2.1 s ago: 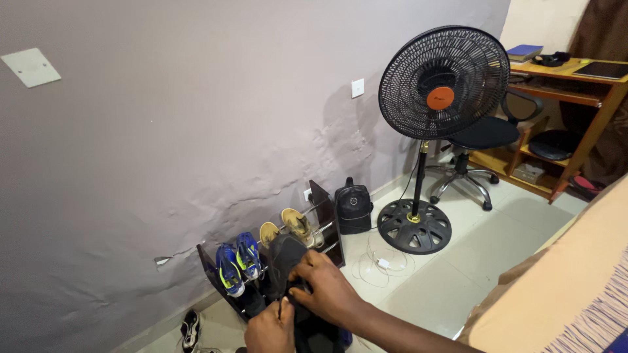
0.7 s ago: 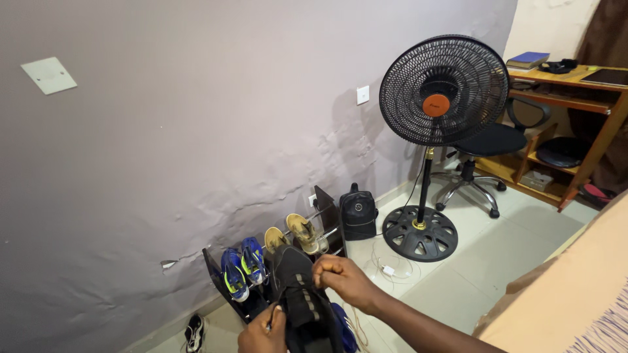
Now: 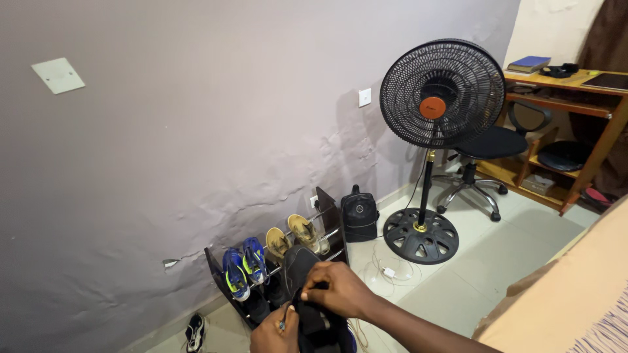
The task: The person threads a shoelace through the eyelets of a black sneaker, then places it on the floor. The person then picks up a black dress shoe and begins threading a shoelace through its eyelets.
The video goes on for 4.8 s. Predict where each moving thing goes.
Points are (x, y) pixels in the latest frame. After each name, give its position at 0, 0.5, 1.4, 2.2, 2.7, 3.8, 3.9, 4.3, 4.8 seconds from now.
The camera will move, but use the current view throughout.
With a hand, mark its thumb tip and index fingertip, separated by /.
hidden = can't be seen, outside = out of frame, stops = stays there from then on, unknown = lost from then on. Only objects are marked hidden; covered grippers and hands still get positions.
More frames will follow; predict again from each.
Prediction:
black sneaker: (314, 309) (308, 302) (311, 308) (318, 337) (290, 312) (290, 313) (288, 312) (284, 307) (283, 288)
black shoelace: (291, 303) (306, 285) (288, 308) (297, 336) (279, 303) (268, 308) (266, 305) (262, 292) (263, 263)
left hand: (292, 308)/(289, 303) (283, 307)/(278, 302) (290, 312)/(288, 305) (301, 335)/(299, 328) (265, 318)/(266, 313) (267, 314)/(267, 307) (263, 314)/(260, 310) (262, 295)/(255, 292) (262, 270)/(256, 265)
right hand: (307, 298)/(307, 294) (334, 272)/(333, 276) (300, 302)/(304, 297) (308, 324)/(314, 321) (300, 310)/(305, 306) (283, 309)/(286, 303) (286, 306)/(289, 301) (278, 301)/(285, 291) (271, 263)/(276, 260)

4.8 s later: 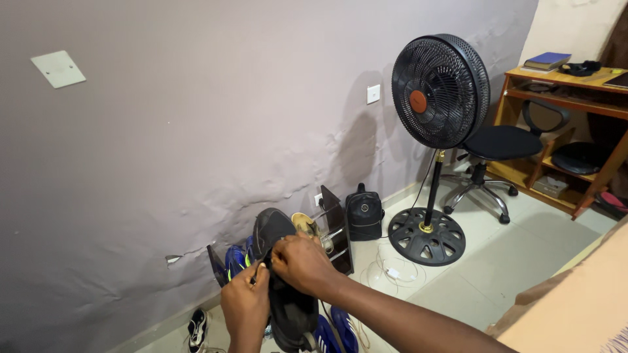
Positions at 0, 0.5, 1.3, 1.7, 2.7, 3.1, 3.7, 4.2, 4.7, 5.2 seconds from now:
black sneaker: (285, 284) (271, 282) (281, 273) (287, 280) (292, 272) (291, 274) (306, 280) (310, 294) (298, 302) (282, 307)
black shoelace: (265, 260) (269, 256) (272, 250) (279, 256) (277, 250) (277, 252) (304, 253) (304, 263) (293, 275) (278, 280)
left hand: (263, 266)/(258, 262) (243, 271)/(238, 269) (257, 263)/(255, 260) (267, 262)/(261, 248) (192, 259)/(199, 260) (251, 246)/(240, 244) (301, 254)/(295, 249) (299, 265)/(292, 267) (283, 276)/(274, 271) (275, 282)/(270, 276)
right hand: (272, 259)/(278, 257) (303, 251)/(309, 264) (293, 255)/(311, 261) (295, 261)/(302, 264) (306, 252)/(311, 255) (304, 256)/(312, 258) (310, 258)/(319, 261) (311, 266)/(322, 272) (303, 280)/(310, 281) (281, 287)/(293, 288)

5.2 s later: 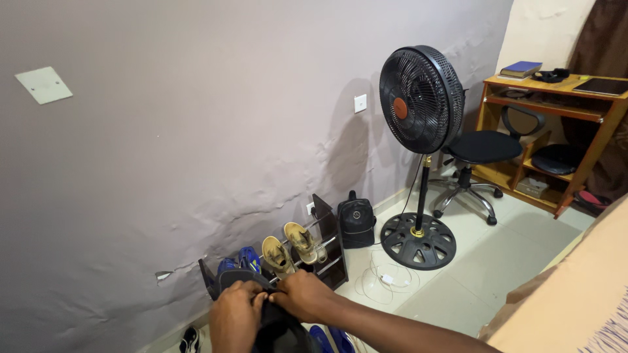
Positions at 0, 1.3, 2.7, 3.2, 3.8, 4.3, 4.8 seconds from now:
black sneaker: (273, 319) (278, 302) (299, 317) (303, 317) (294, 306) (301, 313) (298, 309)
black shoelace: (268, 291) (272, 274) (297, 286) (301, 285) (283, 281) (301, 280) (291, 284)
left hand: (264, 294)/(259, 288) (267, 277)/(257, 263) (294, 288)/(287, 285) (296, 283)/(291, 285) (244, 289)/(249, 288) (302, 284)/(291, 269) (291, 284)/(288, 283)
right hand: (271, 299)/(283, 299) (281, 279)/(291, 286) (302, 292)/(312, 297) (307, 292)/(319, 300) (309, 281)/(318, 293) (302, 285)/(316, 297) (304, 287)/(312, 295)

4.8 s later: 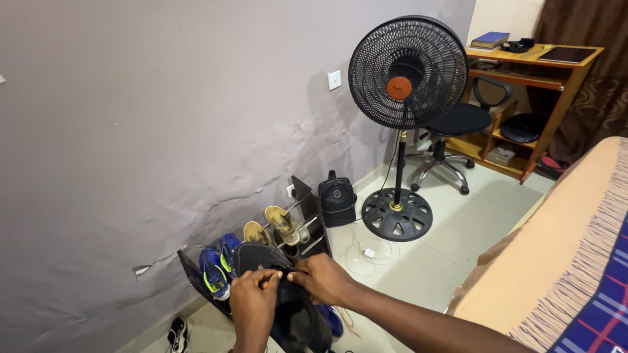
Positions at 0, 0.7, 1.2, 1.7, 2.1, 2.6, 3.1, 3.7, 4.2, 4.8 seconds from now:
black shoelace: (278, 275) (260, 278) (284, 271) (278, 271) (269, 272) (262, 278) (285, 270) (272, 273) (264, 277) (286, 272)
left hand: (277, 274)/(274, 273) (223, 281)/(229, 281) (281, 274)/(272, 265) (268, 270)/(263, 273) (245, 275)/(239, 279) (240, 276)/(223, 274) (279, 272)/(272, 271) (257, 275)/(249, 280) (239, 278)/(232, 277) (282, 270)/(275, 273)

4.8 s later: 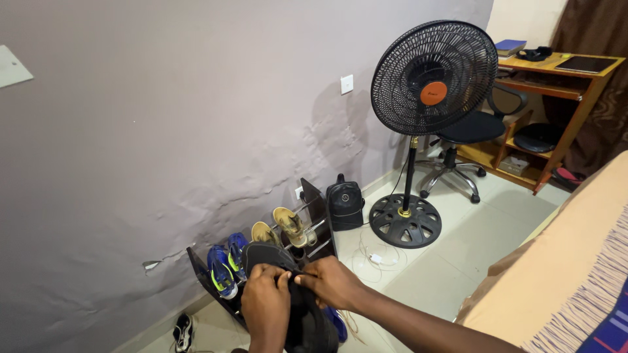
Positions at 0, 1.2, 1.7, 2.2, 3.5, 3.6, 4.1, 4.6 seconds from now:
black shoelace: (292, 275) (284, 270) (275, 281) (283, 269) (278, 274) (284, 267) (298, 267) (286, 274)
left hand: (288, 273)/(281, 275) (268, 290)/(268, 306) (274, 287)/(274, 304) (269, 295)/(266, 310) (276, 291)/(275, 302) (277, 291)/(275, 303) (275, 289)/(274, 299) (278, 288)/(277, 298)
right hand: (297, 279)/(306, 291) (305, 282)/(316, 289) (281, 287)/(279, 274) (307, 245)/(302, 249) (290, 265)/(290, 263) (295, 258)/(295, 261) (300, 258)/(294, 259) (300, 272)/(305, 267)

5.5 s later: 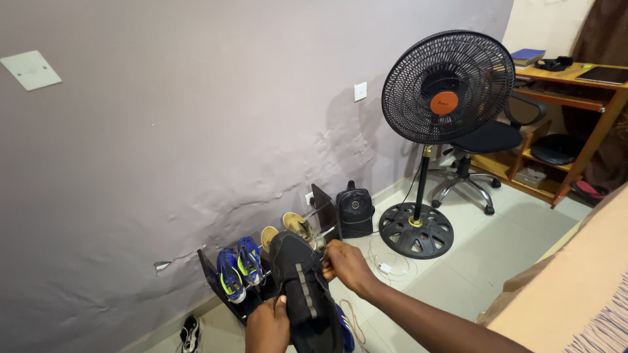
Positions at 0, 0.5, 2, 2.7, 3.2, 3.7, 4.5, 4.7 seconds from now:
black sneaker: (306, 292) (304, 293) (301, 307) (299, 302) stops
black shoelace: (309, 272) (297, 278) (304, 293) (295, 293) (313, 281) (297, 290) (305, 282) (299, 290)
left hand: (281, 296)/(281, 305) (282, 298)/(281, 303) (280, 319)/(276, 323) (280, 309)/(277, 314) (275, 308)/(272, 311) (278, 308)/(276, 315) (273, 306)/(269, 309) (274, 305)/(268, 310)
right hand: (331, 248)/(325, 259) (312, 278)/(309, 268) (312, 274)/(317, 279) (308, 293)/(310, 282) (330, 270)/(338, 271) (310, 289)/(316, 280) (320, 265)/(335, 270) (306, 300)/(326, 291)

